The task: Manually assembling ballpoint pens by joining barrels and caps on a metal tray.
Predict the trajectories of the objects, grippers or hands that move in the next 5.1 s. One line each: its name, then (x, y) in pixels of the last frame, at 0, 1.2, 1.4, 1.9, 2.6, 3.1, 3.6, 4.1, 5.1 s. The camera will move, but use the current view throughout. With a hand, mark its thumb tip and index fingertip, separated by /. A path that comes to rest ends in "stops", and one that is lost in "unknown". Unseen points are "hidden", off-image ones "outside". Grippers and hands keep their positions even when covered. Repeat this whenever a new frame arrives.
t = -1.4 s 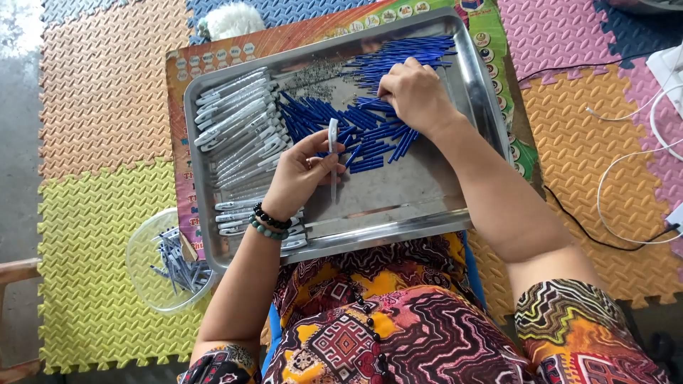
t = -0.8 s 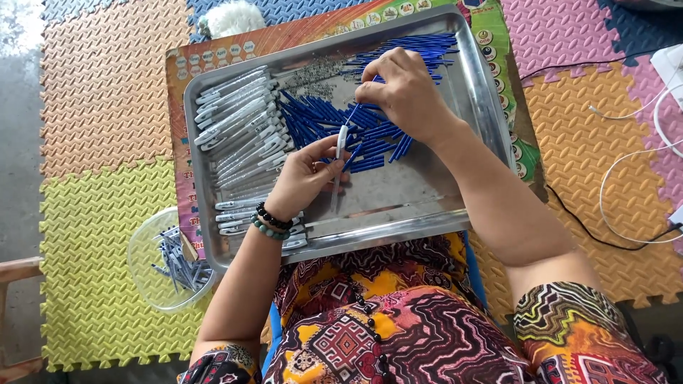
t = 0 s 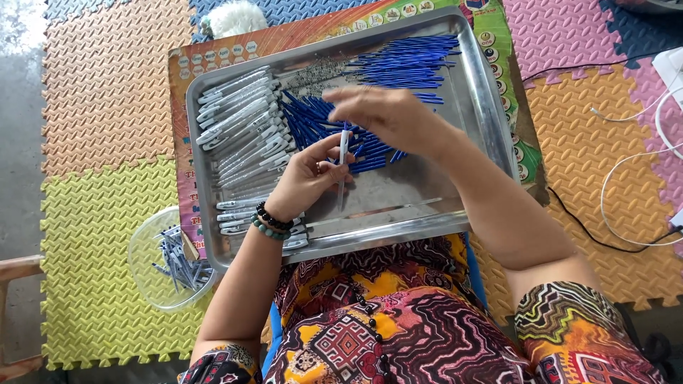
clear pen barrel with white clip: (341, 169) (332, 157) (332, 157) (345, 166) (346, 167) (344, 167) (343, 169) (334, 163) hidden
short blue plastic tube: hidden (358, 95) (360, 96) (352, 105) (351, 120) hidden hidden hidden hidden
left hand: (346, 169)/(345, 133) (331, 155)/(312, 105) (333, 156)/(317, 114) (348, 168)/(348, 135) (350, 171)/(351, 145) (347, 169)/(349, 144) (347, 170)/(347, 143) (334, 167)/(337, 138) (145, 163)/(133, 150)
right hand: (348, 121)/(334, 122) (360, 103)/(350, 87) (359, 105)/(354, 89) (352, 98)/(354, 85) (348, 110)/(351, 104) (347, 120)/(342, 116) (344, 122)/(347, 124) (359, 105)/(352, 106) (364, 89)/(363, 100)

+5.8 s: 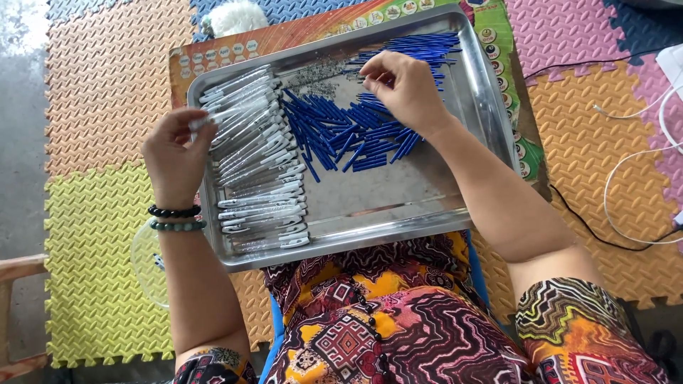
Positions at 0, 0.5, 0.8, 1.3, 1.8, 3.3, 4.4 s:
clear pen barrel with white clip: (222, 116) (332, 151) (344, 161) (343, 161) (342, 161) (346, 171) (345, 167)
left hand: (216, 125)/(206, 115) (331, 134)/(331, 106) (348, 151)/(347, 126) (347, 150)/(343, 124) (342, 148)/(343, 122) (351, 158)/(351, 129) (347, 155)/(348, 124)
right hand: (364, 83)/(362, 76) (351, 96)/(355, 87) (341, 113)/(342, 105) (342, 118)/(339, 121) (402, 111)/(409, 106) (353, 116)/(336, 119) (362, 89)/(362, 85)

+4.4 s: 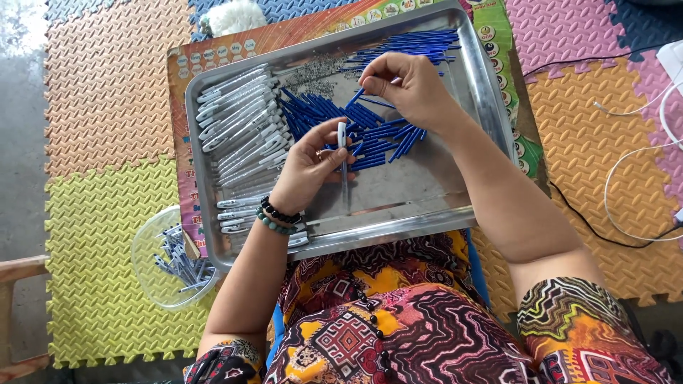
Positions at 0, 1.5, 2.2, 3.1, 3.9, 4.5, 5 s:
short blue plastic tube: (356, 96) (347, 124) hidden (342, 119) hidden hidden hidden
left hand: (345, 153)/(346, 121) (347, 151)/(349, 128) (340, 156)/(350, 134) (336, 149)/(349, 130) (137, 210)/(118, 199) (238, 139)/(241, 127) (250, 134)/(247, 125)
right hand: (360, 86)/(360, 82) (341, 112)/(343, 119) (340, 122)/(339, 124) (345, 111)/(347, 117) (354, 93)/(351, 92) (339, 85)/(337, 90) (307, 95)/(312, 96)

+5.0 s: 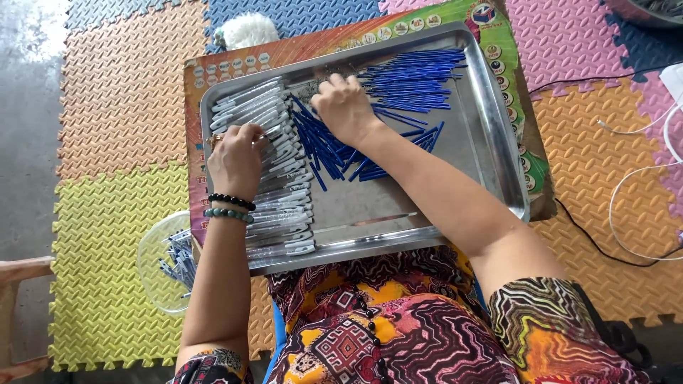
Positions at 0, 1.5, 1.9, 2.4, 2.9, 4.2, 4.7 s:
clear pen barrel with white clip: (256, 139) (353, 163) (354, 164) (354, 165) (355, 164) (350, 149) (350, 165)
left hand: (262, 142)/(260, 134) (357, 151)/(360, 129) (357, 151)/(361, 130) (357, 150)/(361, 131) (356, 149)/(361, 131) (344, 143)/(350, 119) (348, 147)/(353, 127)
right hand: (319, 106)/(323, 108) (362, 116)/(358, 115) (365, 120)/(355, 117) (365, 120)/(352, 110) (367, 116)/(353, 105) (409, 109)/(417, 106) (412, 105)/(415, 106)

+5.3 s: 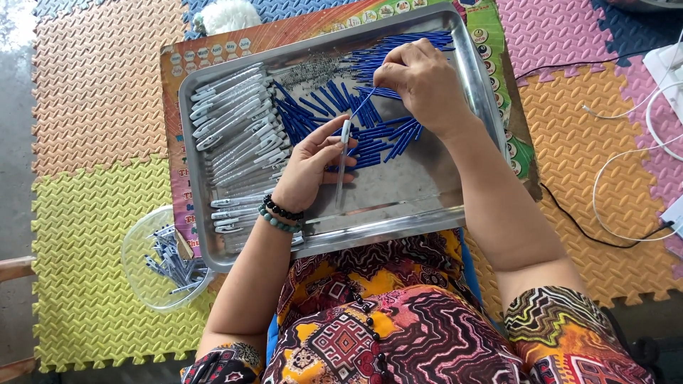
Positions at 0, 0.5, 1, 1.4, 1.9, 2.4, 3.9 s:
clear pen barrel with white clip: (341, 162) (348, 168) (348, 162) (349, 166) (351, 170) (355, 169) (350, 164)
thin blue ink refill: (365, 101) (359, 126) hidden hidden hidden hidden hidden
short blue plastic tube: hidden hidden (418, 121) (419, 123) (374, 113) (366, 114) hidden
left hand: (342, 144)/(348, 118) (351, 153)/(358, 124) (344, 144)/(348, 114) (348, 147)/(354, 124) (352, 154)/(360, 127) (355, 158)/(363, 131) (346, 150)/(357, 130)
right hand: (377, 81)/(376, 78) (368, 104)/(355, 103) (426, 126)/(423, 116) (426, 119)/(423, 111) (392, 103)/(382, 100) (366, 107)/(366, 95) (353, 116)/(349, 116)

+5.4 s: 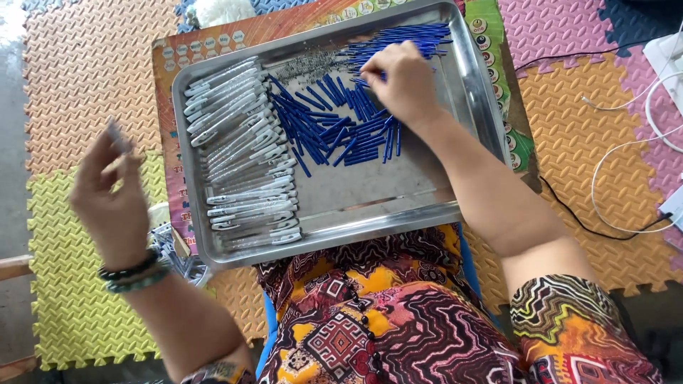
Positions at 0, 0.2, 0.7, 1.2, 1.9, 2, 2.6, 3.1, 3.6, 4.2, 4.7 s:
clear pen barrel with white clip: (118, 140) (103, 193) hidden hidden hidden hidden hidden hidden hidden hidden hidden
clear pen barrel with white clip: hidden hidden hidden hidden (317, 143) (317, 143) (328, 148) (329, 149) (327, 147) (326, 149) (331, 158)
small metal spring: hidden hidden hidden (354, 71) (354, 66) (351, 68) (326, 95) hidden hidden hidden hidden
left hand: (136, 153)/(111, 129) (110, 202)/(101, 188) (191, 144)/(194, 132) (245, 140)/(242, 137) (313, 131)/(321, 119) (314, 131)/(321, 119) (324, 139)/(333, 120) (326, 141)/(335, 123) (327, 140)/(334, 120) (325, 139)/(335, 121) (334, 147)/(345, 130)
right hand: (363, 74)/(364, 72) (345, 73)/(351, 76) (354, 72)/(357, 70) (359, 72)/(351, 68) (355, 69)/(356, 63) (349, 75)/(352, 68) (329, 96)/(326, 85) (329, 104)/(327, 94) (371, 91)/(371, 78) (363, 80)/(359, 75) (361, 85)/(357, 88)

